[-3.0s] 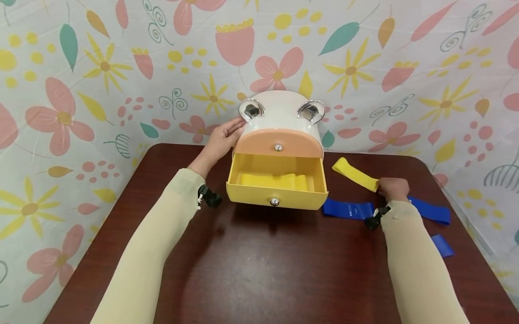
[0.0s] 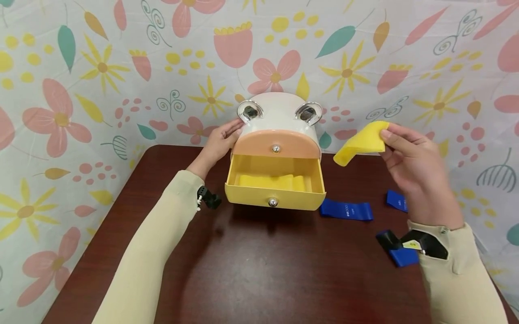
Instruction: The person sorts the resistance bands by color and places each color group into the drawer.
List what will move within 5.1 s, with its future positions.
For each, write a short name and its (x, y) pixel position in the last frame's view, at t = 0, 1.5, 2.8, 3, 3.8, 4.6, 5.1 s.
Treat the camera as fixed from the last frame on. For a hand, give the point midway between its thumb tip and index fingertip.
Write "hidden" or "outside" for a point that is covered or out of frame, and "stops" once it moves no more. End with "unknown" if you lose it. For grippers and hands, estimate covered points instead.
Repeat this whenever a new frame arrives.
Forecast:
yellow resistance band: (362, 142) (263, 158) (261, 179) (261, 179) (264, 180) stops
right hand: (390, 127) (284, 143) (284, 166) (287, 169) (294, 174) (295, 173) (300, 162)

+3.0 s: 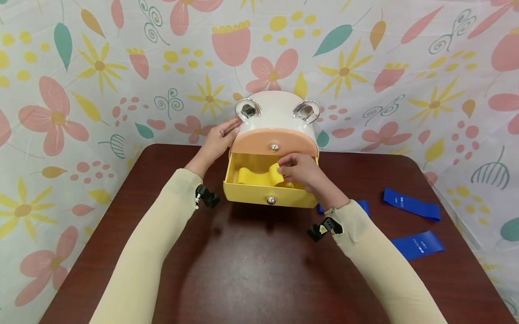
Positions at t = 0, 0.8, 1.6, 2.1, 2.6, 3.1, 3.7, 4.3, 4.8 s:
yellow drawer: (273, 185) (273, 185) (273, 185) (273, 185) (273, 185) (273, 185) (273, 185) (274, 180) (273, 174)
right hand: (285, 167) (292, 172) (293, 171) (298, 160) (293, 197) (283, 205) (279, 200) (280, 193) (279, 180)

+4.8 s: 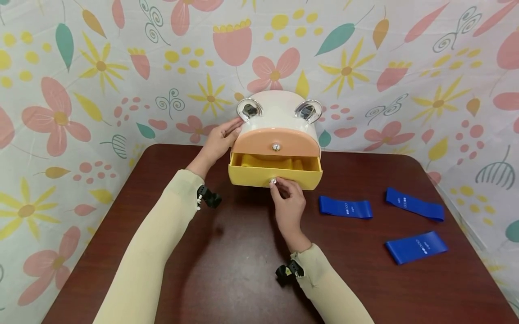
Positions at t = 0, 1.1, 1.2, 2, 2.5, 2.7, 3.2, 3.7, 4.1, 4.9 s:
gray-green drawer: hidden (265, 181) (265, 181) (265, 181) (265, 181) (265, 181) (272, 181) (273, 180) (272, 180) (274, 188)
right hand: (281, 180) (281, 171) (281, 170) (281, 166) (289, 175) (285, 182) (278, 181) (278, 182) (278, 183) (280, 197)

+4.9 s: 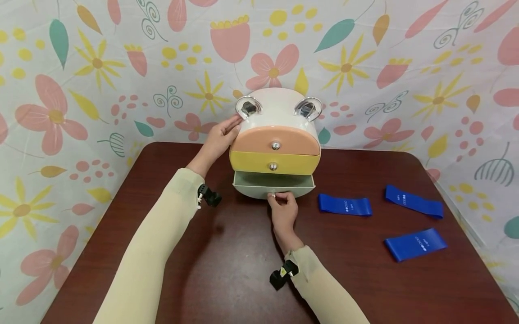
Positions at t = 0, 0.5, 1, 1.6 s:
gray-green drawer: (273, 186) (272, 192) (271, 198) (271, 197)
right hand: (279, 195) (277, 207) (276, 218) (303, 217)

